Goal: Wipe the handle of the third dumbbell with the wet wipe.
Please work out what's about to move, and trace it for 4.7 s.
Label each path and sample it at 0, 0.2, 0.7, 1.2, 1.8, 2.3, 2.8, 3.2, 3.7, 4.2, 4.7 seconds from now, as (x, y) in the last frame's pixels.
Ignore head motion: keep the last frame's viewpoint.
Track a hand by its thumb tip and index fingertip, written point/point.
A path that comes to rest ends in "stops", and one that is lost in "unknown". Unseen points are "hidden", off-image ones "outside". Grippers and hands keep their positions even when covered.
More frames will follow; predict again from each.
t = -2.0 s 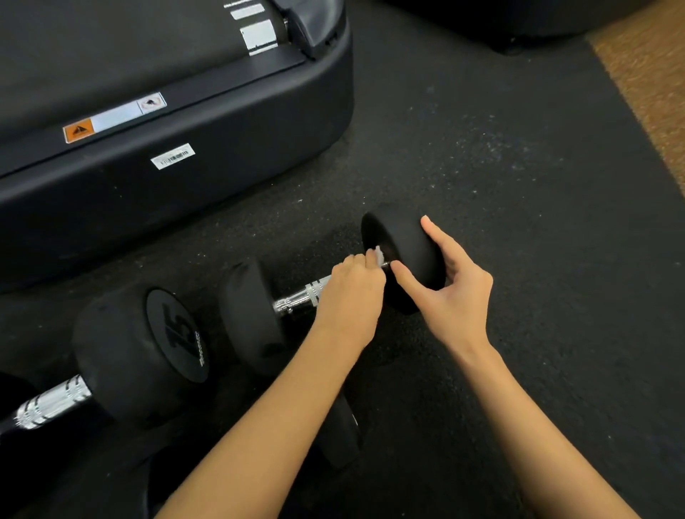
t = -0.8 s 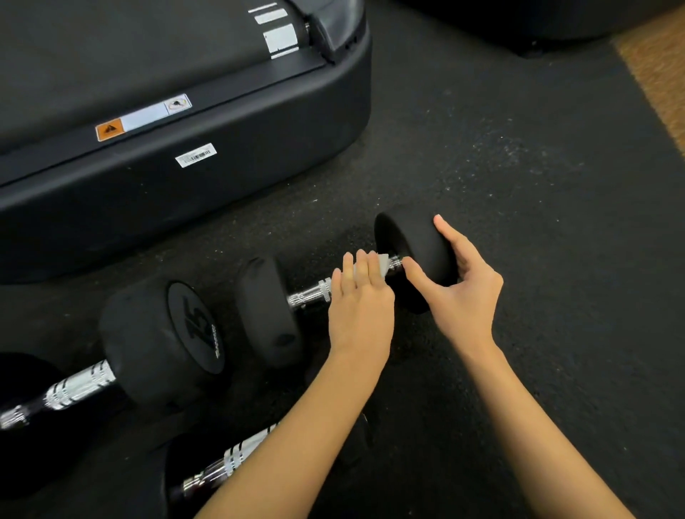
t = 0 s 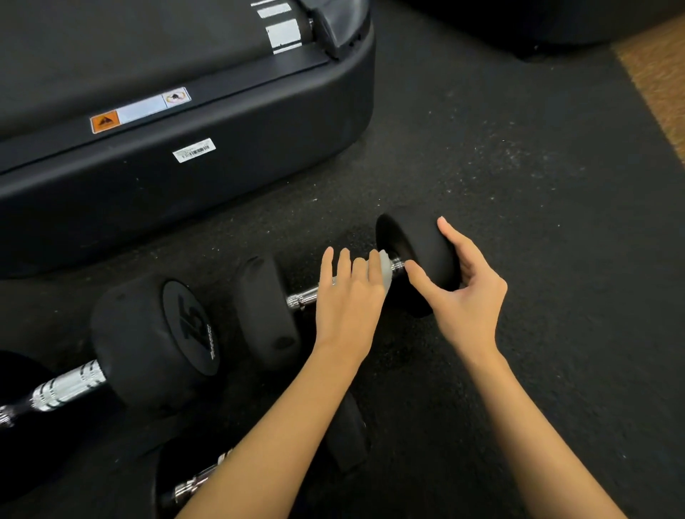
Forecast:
white wet wipe: (384, 266) (393, 268) (392, 266) (392, 260) (397, 269) (396, 271) (394, 271) (386, 259) (390, 263) (396, 270) (398, 270)
left hand: (361, 315)/(365, 259) (373, 289)/(369, 258) (366, 285)/(370, 273) (376, 278)/(374, 277) (379, 291)/(380, 241) (371, 293)/(374, 246) (377, 281)/(376, 255) (363, 267)/(361, 288) (368, 269)/(368, 278) (369, 280)/(365, 252) (380, 278)/(378, 241)

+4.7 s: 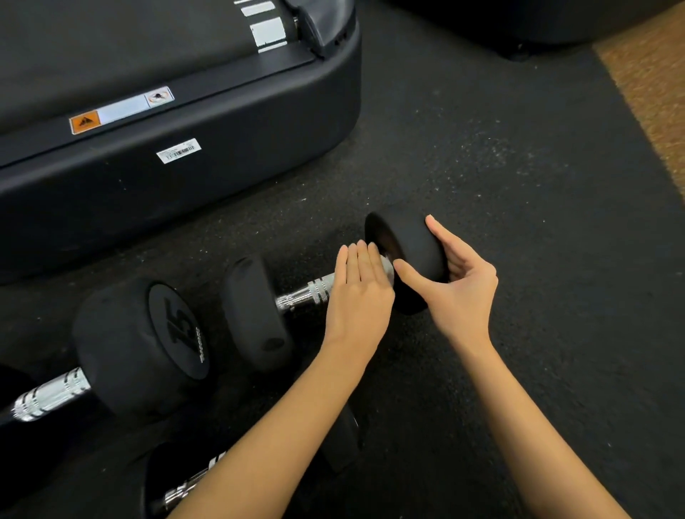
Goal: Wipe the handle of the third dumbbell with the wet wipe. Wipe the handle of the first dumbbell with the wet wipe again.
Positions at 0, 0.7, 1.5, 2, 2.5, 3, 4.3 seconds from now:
white wet wipe: (387, 269) (382, 267) (321, 344) (117, 504) outside outside outside
left hand: (369, 277)/(367, 240) (358, 281)/(357, 238) (274, 353)/(316, 311) (124, 476)/(146, 516) outside outside/(91, 507) outside
right hand: (399, 263)/(431, 220) (399, 265)/(433, 222) (397, 274)/(427, 224) (196, 482)/(160, 408) outside outside outside/(95, 428)

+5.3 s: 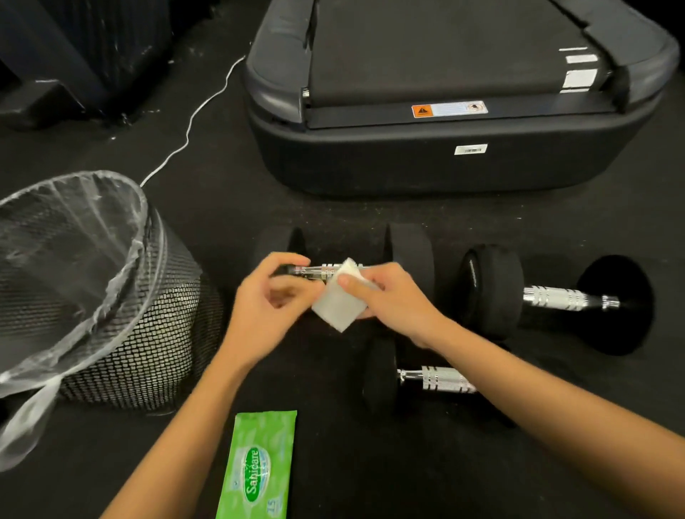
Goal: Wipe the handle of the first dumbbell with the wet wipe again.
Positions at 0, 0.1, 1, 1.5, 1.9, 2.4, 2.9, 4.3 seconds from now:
white wet wipe: (341, 297) (335, 266) (305, 277) (305, 277) (307, 279) (320, 276) (330, 292) (325, 278)
left hand: (323, 285)/(311, 262) (288, 250)/(285, 237) (286, 238)/(287, 223) stops
right hand: (341, 277)/(342, 296) (332, 250)/(347, 273) (317, 282)/(301, 253) (319, 287)/(300, 251) (320, 285)/(303, 253) (326, 297)/(307, 270) (332, 302)/(312, 281) (336, 287)/(325, 255)

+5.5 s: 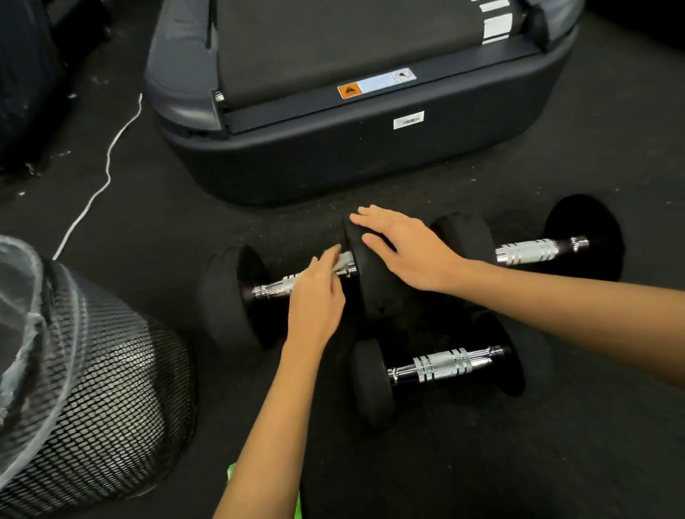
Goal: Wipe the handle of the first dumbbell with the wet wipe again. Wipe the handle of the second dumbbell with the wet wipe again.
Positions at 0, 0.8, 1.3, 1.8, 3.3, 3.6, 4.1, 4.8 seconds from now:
white wet wipe: (342, 263) (314, 276) (339, 262) (341, 275) (342, 273) (337, 271) (335, 289) (436, 326)
left hand: (328, 274)/(338, 250) (328, 297)/(339, 252) (332, 278)/(338, 251) (334, 272)/(339, 253) (325, 286)/(333, 249) (321, 279)/(329, 248) (320, 277)/(337, 283) (413, 381)/(388, 331)
right hand: (366, 237)/(354, 212) (366, 232)/(354, 210) (366, 231)/(354, 211) (365, 228)/(353, 209) (363, 225)/(351, 207) (363, 226)/(351, 207) (362, 242)/(350, 214) (423, 318)/(420, 330)

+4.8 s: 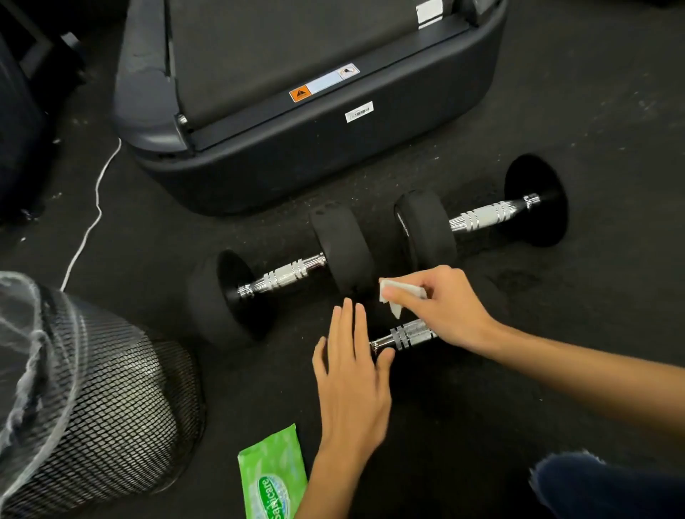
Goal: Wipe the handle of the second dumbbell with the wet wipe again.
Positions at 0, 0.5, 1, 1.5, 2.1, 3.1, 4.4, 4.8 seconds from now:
white wet wipe: (397, 293) (380, 342) (381, 345) (386, 344) (390, 346) (376, 351) (405, 352) (375, 350)
left hand: (383, 346)/(358, 306) (385, 362)/(350, 307) (382, 371)/(353, 309) (371, 374)/(361, 307) (370, 362)/(365, 310) (365, 362)/(362, 307) stops
right hand: (384, 288)/(383, 299) (398, 362)/(373, 333) (395, 360)/(377, 332) (399, 359)/(379, 335) (396, 354)/(382, 340) (392, 364)/(360, 327) (427, 382)/(385, 344) (397, 373)/(373, 334)

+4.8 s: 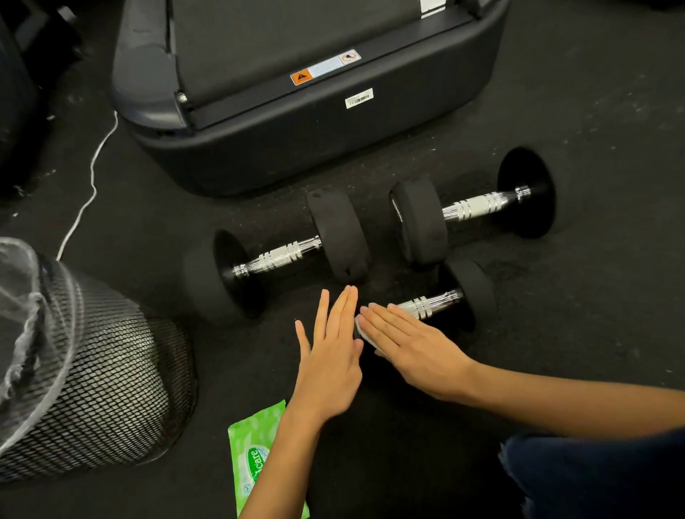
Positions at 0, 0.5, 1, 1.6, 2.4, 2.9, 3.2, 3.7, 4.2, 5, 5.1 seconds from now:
white wet wipe: (365, 331) (383, 356) (397, 351) (441, 268) (423, 301) (427, 304) (432, 306) (433, 309) (439, 290) (429, 307) (426, 309)
left hand: (353, 337)/(352, 284) (353, 335)/(353, 283) (382, 319)/(377, 289) (433, 276)/(439, 263) (439, 315)/(439, 289) (442, 325)/(442, 297) (446, 328)/(446, 299) (437, 333)/(443, 304) (441, 285)/(434, 306) (431, 332)/(446, 301) (427, 332)/(442, 304)
right hand: (386, 354)/(364, 316) (413, 378)/(378, 345) (399, 337)/(385, 335) (486, 292)/(487, 261) (466, 306)/(464, 261) (466, 305)/(463, 261) (467, 304)/(465, 260) (467, 308)/(492, 247) (466, 304)/(484, 250) stops

